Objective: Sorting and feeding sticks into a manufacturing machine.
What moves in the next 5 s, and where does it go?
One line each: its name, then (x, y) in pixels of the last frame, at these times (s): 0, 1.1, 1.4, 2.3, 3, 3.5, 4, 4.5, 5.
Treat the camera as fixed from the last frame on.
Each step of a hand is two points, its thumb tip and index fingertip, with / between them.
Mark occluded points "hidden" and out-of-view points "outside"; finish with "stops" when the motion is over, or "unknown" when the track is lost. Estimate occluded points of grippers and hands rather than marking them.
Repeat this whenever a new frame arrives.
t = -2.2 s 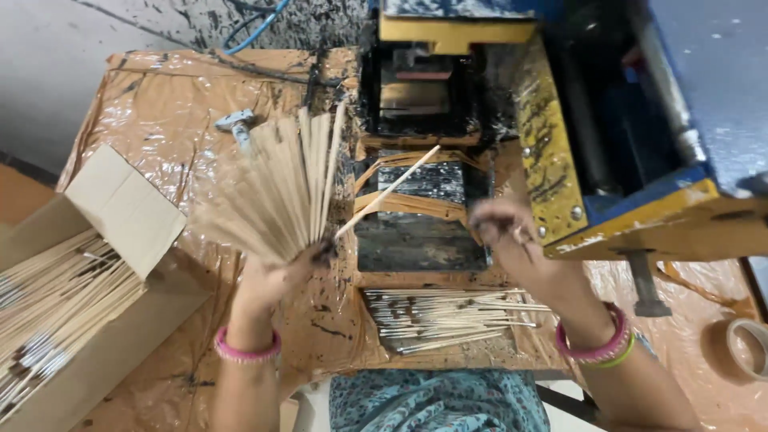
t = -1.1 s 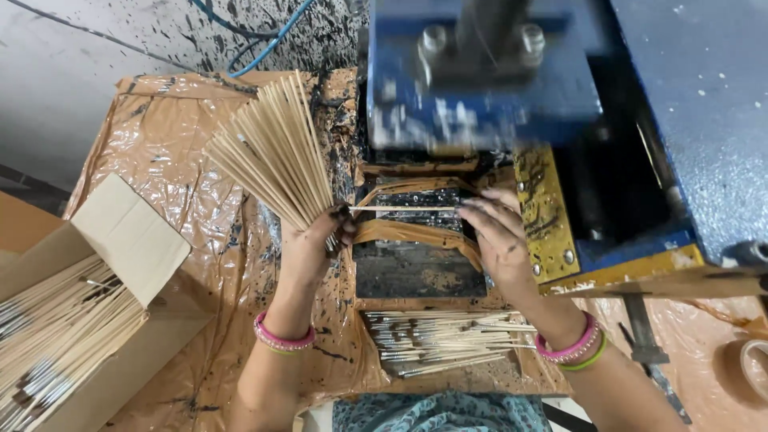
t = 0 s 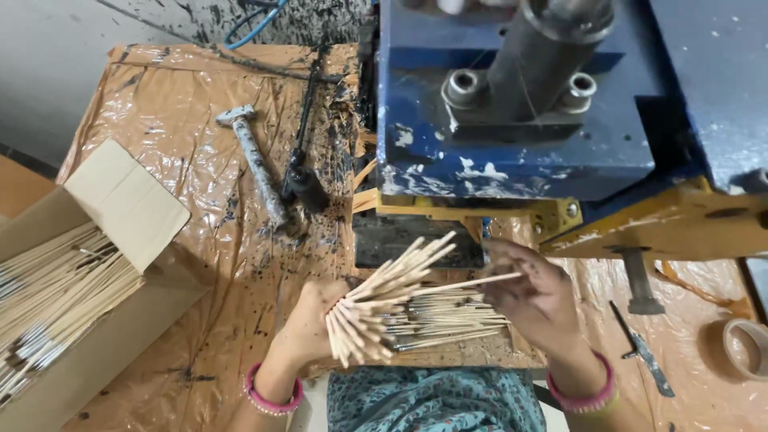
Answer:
fanned bundle of wooden brush sticks: (372, 306) (293, 122) (293, 122) (355, 265) (298, 119) (235, 239) (274, 163) (302, 121) (202, 254)
wooden brush stick: (462, 284) (411, 176) hidden hidden hidden hidden hidden hidden hidden
wooden brush stick: hidden hidden hidden (445, 270) (374, 181) hidden hidden hidden hidden
wooden brush stick: hidden hidden hidden hidden hidden hidden (404, 221) (380, 185) hidden
left hand: (351, 319)/(348, 314) (343, 181)/(350, 164) (343, 177)/(349, 163) (355, 295)/(368, 284) (342, 182)/(351, 162) (305, 250)/(310, 243) (323, 222)/(330, 207) (350, 182)/(358, 168) (281, 253)/(278, 242)
right hand: (506, 289)/(498, 253) (484, 202)/(468, 169) (481, 222)/(474, 222) (486, 269)/(481, 254) (490, 223)/(487, 222) (585, 251)/(593, 243) (474, 232)/(466, 215) (495, 224)/(488, 213) (575, 241)/(581, 233)

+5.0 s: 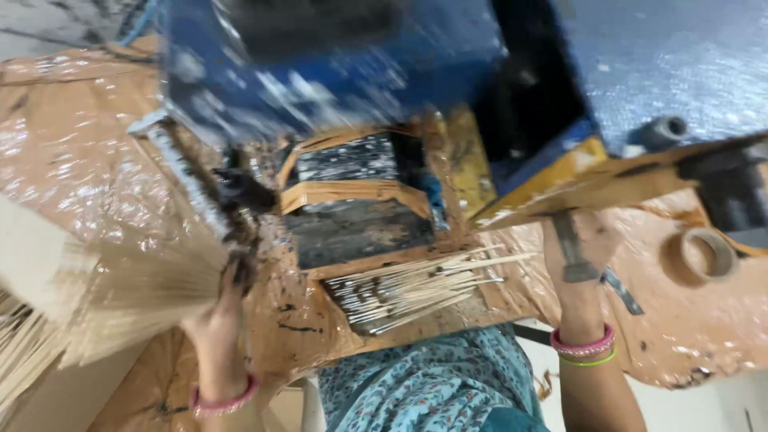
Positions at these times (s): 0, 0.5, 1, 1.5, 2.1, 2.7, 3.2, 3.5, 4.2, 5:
fanned bundle of wooden brush sticks: (150, 286) (258, 193) (223, 137) (150, 258) (233, 212) (229, 129) (165, 303) (351, 274) (219, 135) (345, 261)
wooden brush stick: hidden (386, 238) (327, 189) hidden hidden hidden hidden hidden hidden hidden
wooden brush stick: hidden hidden hidden hidden (359, 244) (326, 183) hidden hidden hidden hidden
wooden brush stick: hidden hidden hidden hidden hidden hidden hidden (416, 273) (330, 183) hidden
left hand: (241, 268)/(235, 258) (298, 249)/(300, 232) (285, 193)/(287, 174) (243, 255)/(242, 242) (275, 264)/(274, 230) (293, 183)/(296, 174) (249, 292)/(247, 282) (335, 312)/(334, 283) (291, 194)/(292, 172) (324, 296)/(337, 271)
right hand: (541, 211)/(545, 202) (456, 236)/(443, 223) (449, 206)/(434, 186) (539, 216)/(539, 213) (428, 231)/(416, 217) (446, 201)/(448, 184) (542, 228)/(547, 223) (466, 272)/(456, 245) (458, 201)/(444, 181) (462, 266)/(451, 234)

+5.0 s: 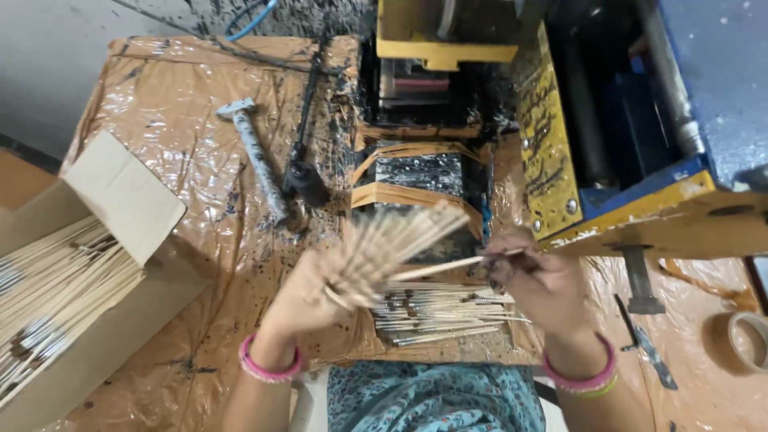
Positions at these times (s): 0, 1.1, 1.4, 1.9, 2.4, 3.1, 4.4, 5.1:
fanned bundle of wooden brush sticks: (382, 250) (209, 186) (286, 307) (259, 107) (281, 100) (341, 261) (185, 269) (283, 123)
wooden brush stick: hidden hidden (393, 280) (384, 168) hidden hidden hidden hidden
left hand: (356, 281)/(373, 258) (280, 223)/(276, 239) (288, 272)/(291, 259) (313, 173)/(316, 153) (332, 161)/(335, 148) (333, 289)/(336, 271) (249, 256)/(259, 246) (328, 173)/(331, 158)
right hand: (495, 271)/(490, 238) (554, 232)/(559, 215) (528, 277)/(535, 270) (465, 184)/(439, 166) (478, 198)/(466, 183) (485, 254)/(485, 240) (568, 245)/(573, 234) (476, 191)/(455, 167)

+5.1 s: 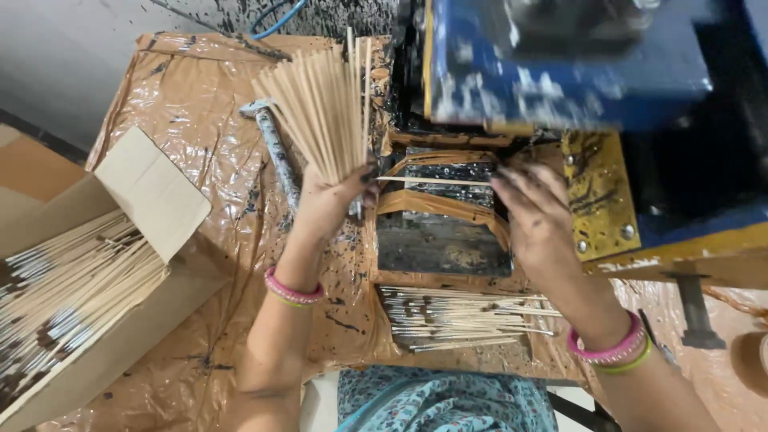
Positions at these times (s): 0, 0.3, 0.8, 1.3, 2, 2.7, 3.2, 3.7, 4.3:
fanned bundle of wooden brush sticks: (324, 118) (317, 115) (245, 283) (312, 193) (326, 102) (354, 234) (333, 105) (297, 147) (336, 220)
wooden brush stick: (434, 181) (389, 179) hidden hidden hidden hidden hidden hidden hidden
wooden brush stick: hidden hidden hidden hidden hidden (441, 262) (414, 170) (474, 188) hidden
left hand: (362, 170)/(367, 156) (363, 172)/(365, 165) (291, 294)/(284, 278) (342, 232)/(351, 219) (364, 168)/(369, 158) (350, 279)/(364, 247) (370, 168)/(373, 148) (333, 192)/(335, 180) (362, 271)/(371, 245)
right hand: (511, 200)/(492, 175) (506, 218)/(501, 212) (601, 278)/(608, 277) (498, 231)/(487, 217) (515, 202)/(510, 193) (499, 268)/(492, 248) (516, 206)/(504, 186) (557, 215)/(552, 204) (516, 275)/(509, 259)

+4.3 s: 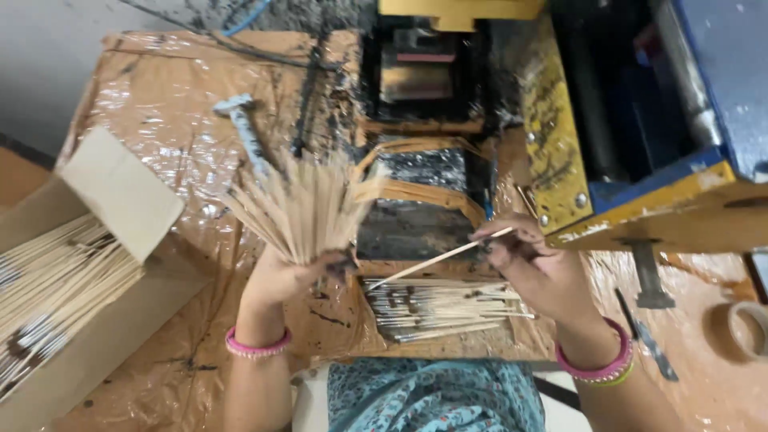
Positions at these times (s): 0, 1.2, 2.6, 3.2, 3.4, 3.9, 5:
fanned bundle of wooden brush sticks: (302, 214) (214, 111) (173, 240) (269, 141) (246, 85) (277, 87) (275, 87)
wooden brush stick: (438, 258) (375, 166) hidden hidden hidden hidden hidden
wooden brush stick: hidden hidden hidden (387, 203) (383, 150) hidden hidden
left hand: (335, 263)/(342, 236) (299, 164)/(295, 149) (263, 237)/(260, 230) (313, 205)/(316, 182) (313, 143)/(315, 135) (328, 147)/(329, 133) (329, 151)/(334, 136)
right hand: (490, 250)/(482, 235) (451, 171)/(436, 159) (567, 239)/(573, 238) (461, 202)/(447, 191) (462, 173)/(442, 143) (483, 180)/(471, 159) (470, 171)/(447, 149)

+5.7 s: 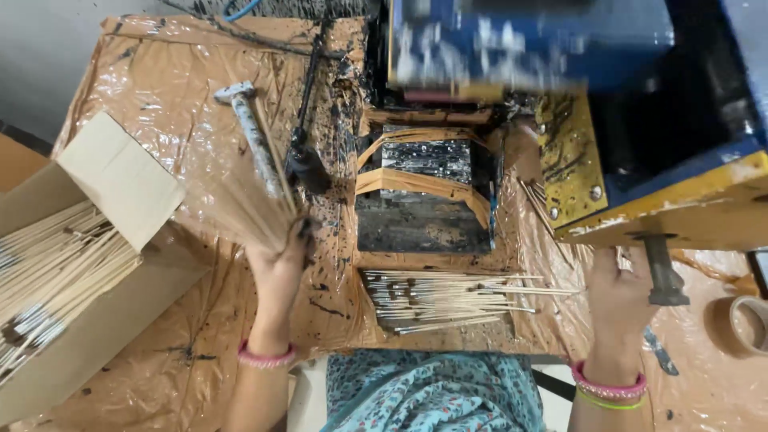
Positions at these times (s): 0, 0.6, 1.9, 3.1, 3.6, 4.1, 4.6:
fanned bundle of wooden brush sticks: (246, 198) (269, 112) (385, 213) (279, 202) (289, 87) (287, 74) (202, 228)
wooden brush stick: hidden hidden hidden (437, 223) (416, 144) hidden hidden
left hand: (304, 224)/(311, 221) (327, 171)/(333, 158) (363, 271)/(378, 248) (340, 232)/(350, 225) (344, 139)/(350, 128) (343, 130)/(347, 123) (276, 224)/(278, 216)
right hand: (600, 236)/(604, 225) (461, 186)/(445, 172) (497, 247)/(486, 235) (490, 223)/(489, 209) (493, 160)/(474, 138) (486, 174)/(476, 162) (583, 221)/(588, 217)

